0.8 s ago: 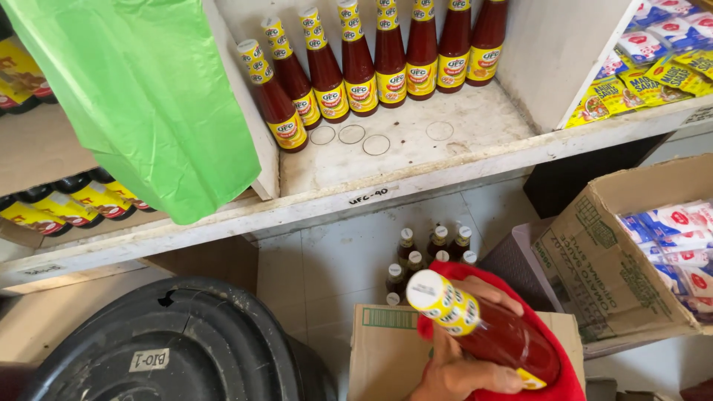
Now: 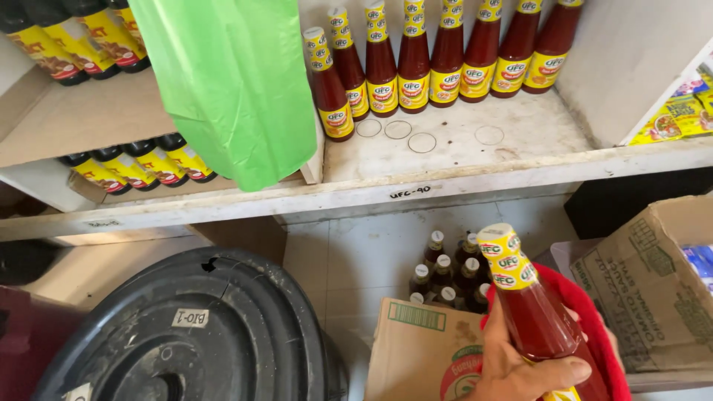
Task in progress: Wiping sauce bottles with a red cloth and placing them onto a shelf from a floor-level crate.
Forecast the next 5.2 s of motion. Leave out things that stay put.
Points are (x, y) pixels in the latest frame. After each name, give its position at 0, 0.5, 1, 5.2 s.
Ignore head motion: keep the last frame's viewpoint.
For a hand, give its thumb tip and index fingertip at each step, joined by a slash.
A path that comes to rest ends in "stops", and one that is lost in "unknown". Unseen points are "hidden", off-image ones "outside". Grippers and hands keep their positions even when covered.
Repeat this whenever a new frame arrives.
red cloth: (585, 329) (637, 304) (540, 291) hidden
UFC ketchup bottle with yellow label: (535, 317) (516, 314) (449, 208) (357, 87)
left hand: (582, 371)/(549, 290) (550, 358)/(505, 287) (483, 223)/(444, 186) (310, 41)/(293, 10)
right hand: (581, 324)/(571, 311) (671, 324)/(646, 304) (538, 329)/(539, 303) unknown

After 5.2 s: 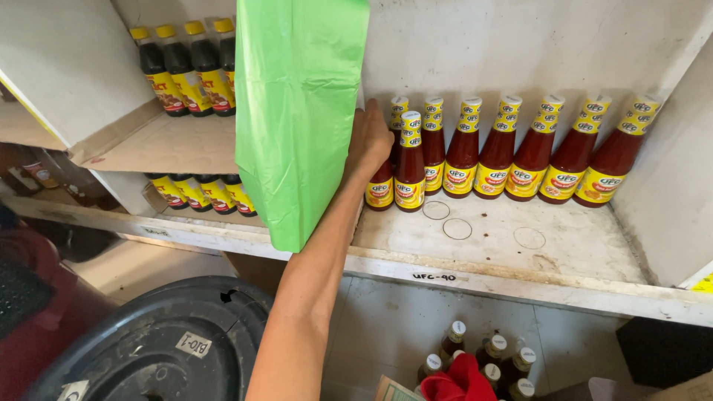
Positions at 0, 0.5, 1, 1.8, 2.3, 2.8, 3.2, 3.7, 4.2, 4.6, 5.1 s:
red cloth: hidden hidden outside outside outside outside outside outside outside outside (593, 390)
UFC ketchup bottle with yellow label: hidden hidden hidden hidden hidden hidden hidden hidden outside (565, 393) (546, 362)
left hand: (380, 133)/(372, 108) (400, 135)/(388, 105) (522, 231)/(530, 222) outside outside outside outside outside outside outside outside/(514, 381)

